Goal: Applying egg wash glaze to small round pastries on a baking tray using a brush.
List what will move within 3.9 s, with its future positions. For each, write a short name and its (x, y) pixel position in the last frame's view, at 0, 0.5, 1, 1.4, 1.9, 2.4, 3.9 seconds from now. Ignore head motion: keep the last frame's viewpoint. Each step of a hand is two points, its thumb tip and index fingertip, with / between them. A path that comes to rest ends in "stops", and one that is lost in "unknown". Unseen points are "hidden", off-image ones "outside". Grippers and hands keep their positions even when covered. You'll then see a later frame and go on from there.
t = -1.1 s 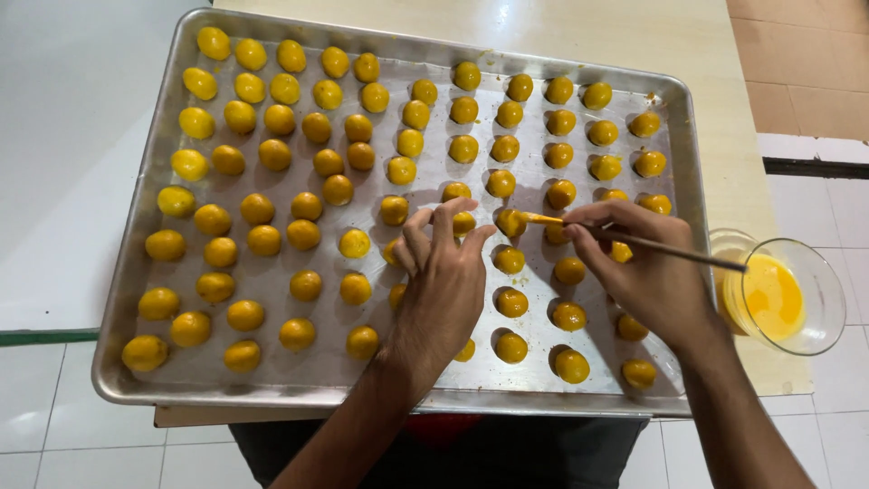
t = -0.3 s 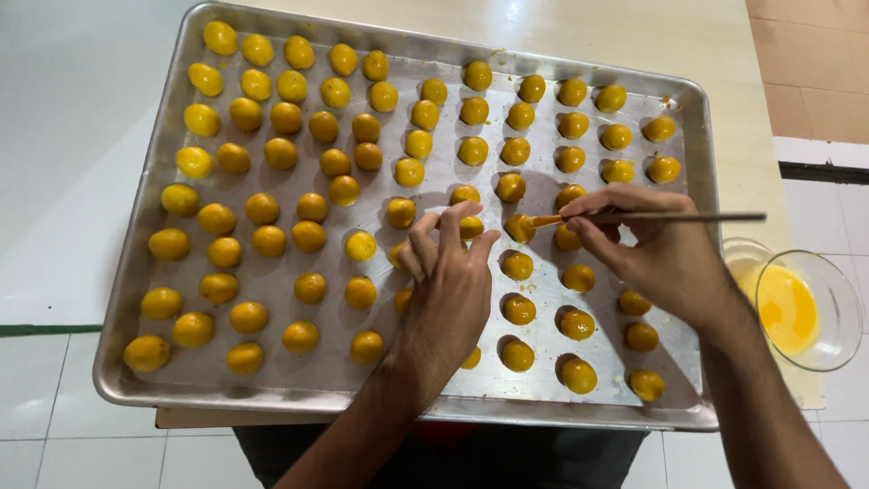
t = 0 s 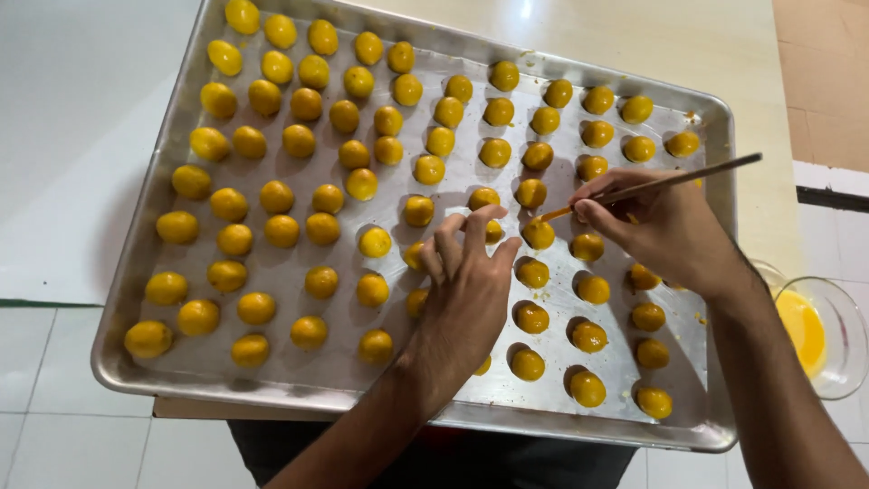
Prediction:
thin long-handled glazing brush: (648, 187) (630, 176) (598, 176) (622, 193) (650, 221) (648, 251) (667, 229)
left hand: (487, 267)/(515, 256) (491, 255)/(511, 245) (489, 254)/(499, 250) (492, 251)/(500, 247) (476, 261)/(501, 245) stops
right hand: (575, 211)/(570, 209) (566, 212)/(559, 210) (543, 215)/(536, 209) (557, 217)/(546, 213) (572, 229)/(558, 217) (573, 252)/(557, 234) (608, 231)/(598, 221)

